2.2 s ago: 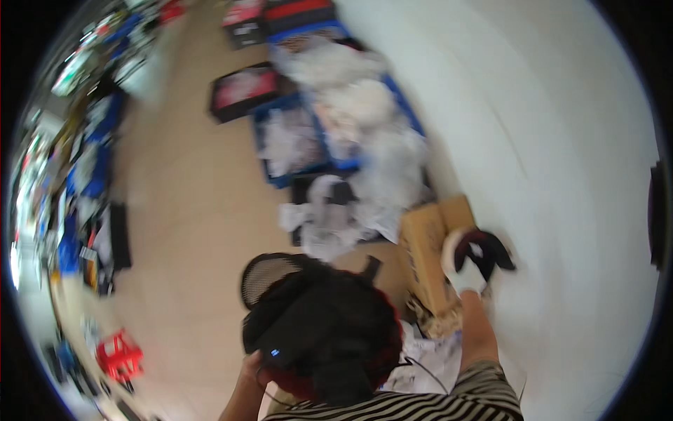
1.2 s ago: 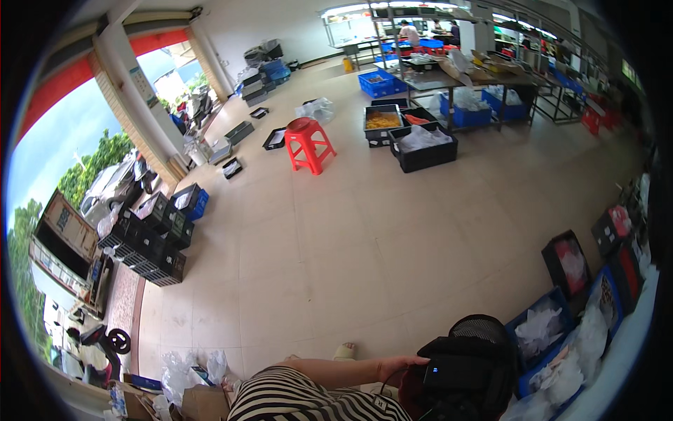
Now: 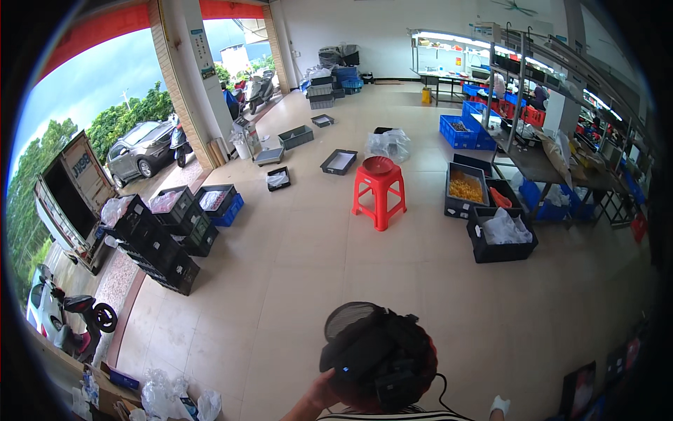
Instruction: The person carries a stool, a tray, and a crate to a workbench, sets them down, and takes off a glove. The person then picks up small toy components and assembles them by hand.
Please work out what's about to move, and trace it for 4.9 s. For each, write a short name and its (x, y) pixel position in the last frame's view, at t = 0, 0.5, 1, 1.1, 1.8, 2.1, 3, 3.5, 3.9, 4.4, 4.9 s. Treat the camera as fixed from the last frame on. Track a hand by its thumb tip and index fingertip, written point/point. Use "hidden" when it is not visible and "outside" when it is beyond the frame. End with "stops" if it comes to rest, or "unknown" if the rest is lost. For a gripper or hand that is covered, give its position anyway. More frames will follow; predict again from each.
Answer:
red bowl filled with black pouch and electronics: (379, 360) (354, 233) (352, 170) (356, 161) (353, 135) (357, 136) (371, 123) (376, 98) (383, 81) (403, 75) (409, 66)
round red scalloped tray: (379, 165) (379, 165) (379, 165) (379, 165) (384, 156) (386, 161) (404, 135) (411, 96) (424, 69) (432, 64) (435, 60)
plain red plastic stool: (380, 196) (380, 196) (380, 196) (380, 196) (380, 196) (380, 196) (387, 161) (399, 128) (414, 97) (426, 90) (430, 80)
left hand: (331, 367)/(352, 370) (332, 238)/(345, 244) (325, 168)/(332, 174) (331, 157)/(340, 162) (337, 131)/(341, 138) (343, 133)/(346, 139) (357, 119)/(361, 125) (364, 97)/(368, 100) (373, 81)/(378, 84) (397, 75)/(400, 78) (403, 66)/(406, 68)
right hand: (500, 391)/(504, 395) (451, 241)/(454, 251) (444, 227)/(444, 238) (448, 226)/(449, 236) (387, 150)/(396, 155) (392, 154)/(393, 159) (394, 132)/(391, 132) (406, 99)/(403, 101) (419, 75)/(417, 79) (431, 69)/(431, 71) (433, 64)/(434, 65)

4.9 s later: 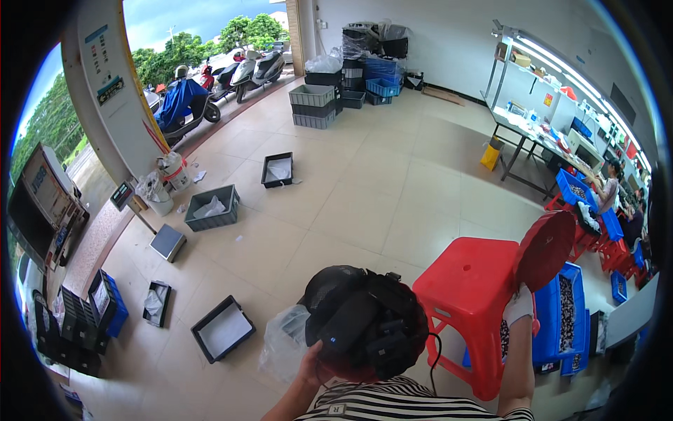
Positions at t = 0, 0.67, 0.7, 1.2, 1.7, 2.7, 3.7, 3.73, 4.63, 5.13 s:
red bowl filled with black pouch and electronics: (365, 326) (454, 149) (454, 145) (453, 95) (429, 63) (405, 43) (444, 41) (445, 41) (492, 60) (516, 68)
round red scalloped tray: (545, 253) (526, 103) (524, 99) (499, 87) (465, 57) (429, 33) (461, 29) (462, 30) (505, 51) (527, 64)
plain red plastic stool: (471, 300) (499, 179) (495, 174) (488, 140) (458, 98) (429, 63) (460, 51) (461, 52) (505, 71) (526, 83)
left hand: (317, 341)/(337, 338) (442, 150)/(447, 155) (445, 144)/(451, 150) (444, 95)/(448, 99) (423, 64)/(426, 66) (400, 40)/(402, 43) (441, 39)/(442, 42) (443, 39)/(444, 42) (486, 56)/(488, 59) (511, 63)/(513, 66)
right hand: (525, 285)/(521, 282) (526, 161)/(521, 160) (522, 156)/(517, 155) (505, 124)/(501, 127) (464, 79)/(465, 83) (435, 56)/(434, 57) (464, 49)/(463, 49) (466, 49)/(466, 50) (508, 68)/(508, 70) (529, 81)/(529, 82)

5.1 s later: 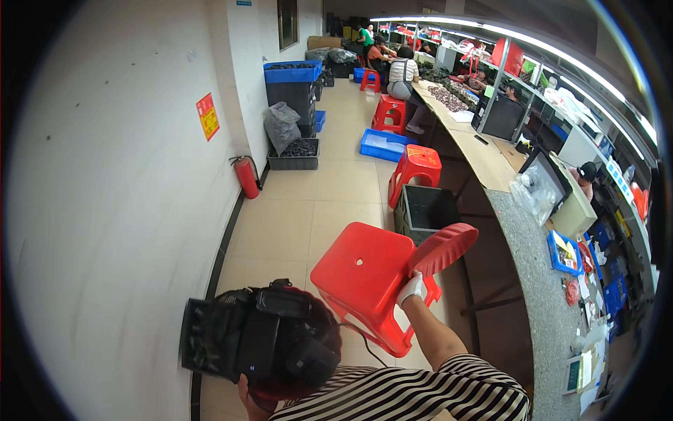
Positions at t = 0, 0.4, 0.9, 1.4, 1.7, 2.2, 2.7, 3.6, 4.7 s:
red bowl filled with black pouch and electronics: (282, 342) (294, 153) (319, 101) (341, 98) (351, 104) (358, 105) (372, 98) (427, 92) (472, 95)
round red scalloped tray: (442, 250) (423, 183) (402, 141) (398, 137) (395, 137) (395, 145) (417, 116) (469, 122) (471, 122)
plain red plastic stool: (368, 276) (359, 181) (361, 133) (370, 123) (373, 123) (377, 129) (382, 119) (382, 119) hidden
left hand: (238, 376)/(263, 363) (257, 188)/(269, 193) (292, 122)/(291, 133) (317, 105)/(320, 113) (327, 109)/(330, 115) (336, 109)/(339, 113) (351, 101)/(355, 108) (412, 94)/(416, 99) (472, 115)/(472, 120)
right hand: (417, 269)/(407, 267) (394, 185)/(388, 185) (382, 138)/(380, 138) (384, 134)/(382, 133) (386, 135)/(383, 134) (385, 144)/(383, 142) (410, 120)/(408, 120) (467, 126)/(462, 126) (476, 128)/(473, 135)

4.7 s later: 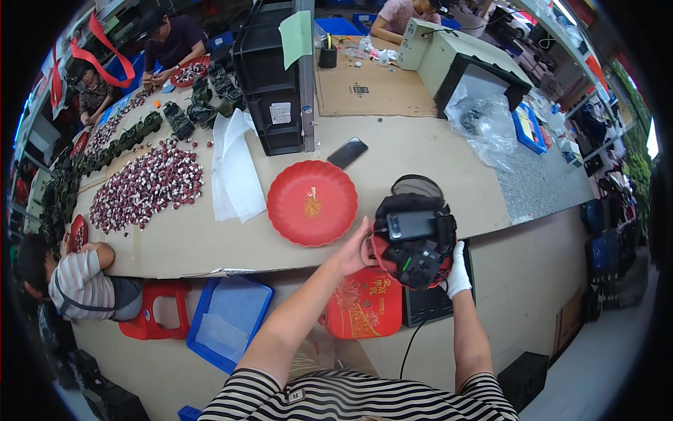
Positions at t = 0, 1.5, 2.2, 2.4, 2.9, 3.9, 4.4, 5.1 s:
red bowl filled with black pouch and electronics: (414, 238) (395, 199) stops
plain red plastic stool: hidden (256, 392) (239, 387) (242, 383) (276, 395) (258, 402) hidden hidden
shallow blue crate lined with paper: (230, 321) (230, 321) (229, 324) (230, 320) (220, 338) (193, 374) (191, 353) (199, 338)
left hand: (369, 218)/(388, 228) (279, 399)/(273, 402) (247, 380)/(241, 385) (247, 377)/(246, 380) outside/(306, 411) (261, 396)/(269, 392) (249, 402)/(244, 385) (236, 357)/(233, 345)
right hand: (464, 242)/(440, 242) (233, 300)/(236, 310) (237, 289)/(242, 272) (236, 281)/(239, 267) (235, 295)/(238, 295) (239, 333)/(243, 328) (212, 293)/(213, 287) (215, 328)/(198, 315)

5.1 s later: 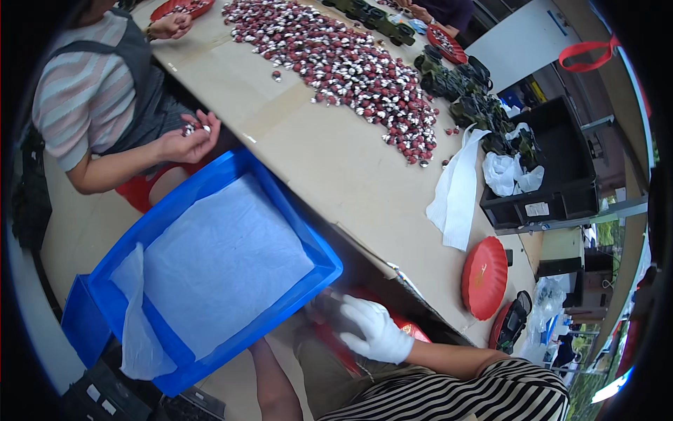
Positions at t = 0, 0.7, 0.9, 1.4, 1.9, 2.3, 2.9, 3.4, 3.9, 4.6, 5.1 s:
red plastic stool with gold print: (394, 326) (394, 326) (394, 326) (394, 326) (394, 326) (394, 326) (408, 354) (392, 368) (370, 364) (362, 359) (363, 362)
shallow blue crate lined with paper: (216, 269) (196, 261) (208, 252) stops
small white paper sheet: (139, 321) (139, 321) (139, 321) (139, 321) (140, 341) (165, 312) (182, 353) stops
left hand: (240, 323)/(246, 307) (244, 300)/(251, 286) (330, 305)/(335, 306) (256, 318)/(264, 318) (161, 365)/(156, 367) (220, 310)/(212, 305) (244, 283)/(237, 267) (422, 269)/(433, 256) (412, 264)/(422, 249) (409, 272)/(421, 254) (397, 293)/(411, 287)
right hand: (348, 334)/(346, 308) (416, 249)/(427, 219) (482, 223)/(503, 206) (495, 267)/(504, 254) (433, 274)/(436, 248) (385, 317)/(383, 291) (418, 370)/(416, 372) (413, 343)/(421, 337) (383, 349)/(405, 344) (386, 365)/(402, 374) (387, 352)/(389, 361)

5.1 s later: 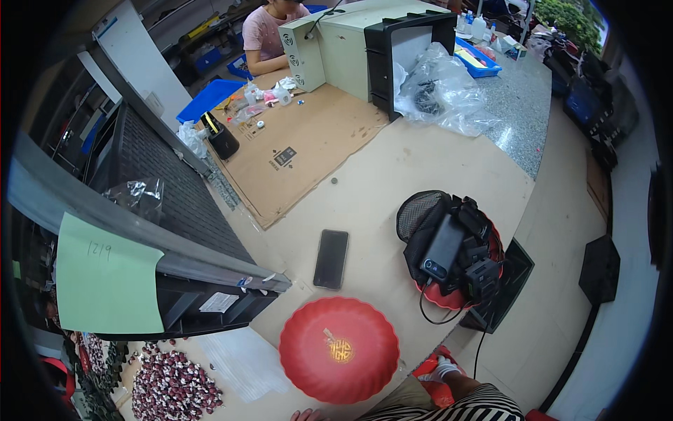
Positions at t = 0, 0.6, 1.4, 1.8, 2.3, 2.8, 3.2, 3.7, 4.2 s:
red plastic stool with gold print: (435, 377) (432, 382) (451, 383) hidden hidden hidden hidden hidden hidden
right hand: (422, 379)/(443, 357) (412, 384)/(430, 369) (417, 351)/(420, 343) (418, 343)/(419, 336) (427, 345)/(427, 337) (426, 331)/(424, 332) (403, 383)/(400, 367) outside outside

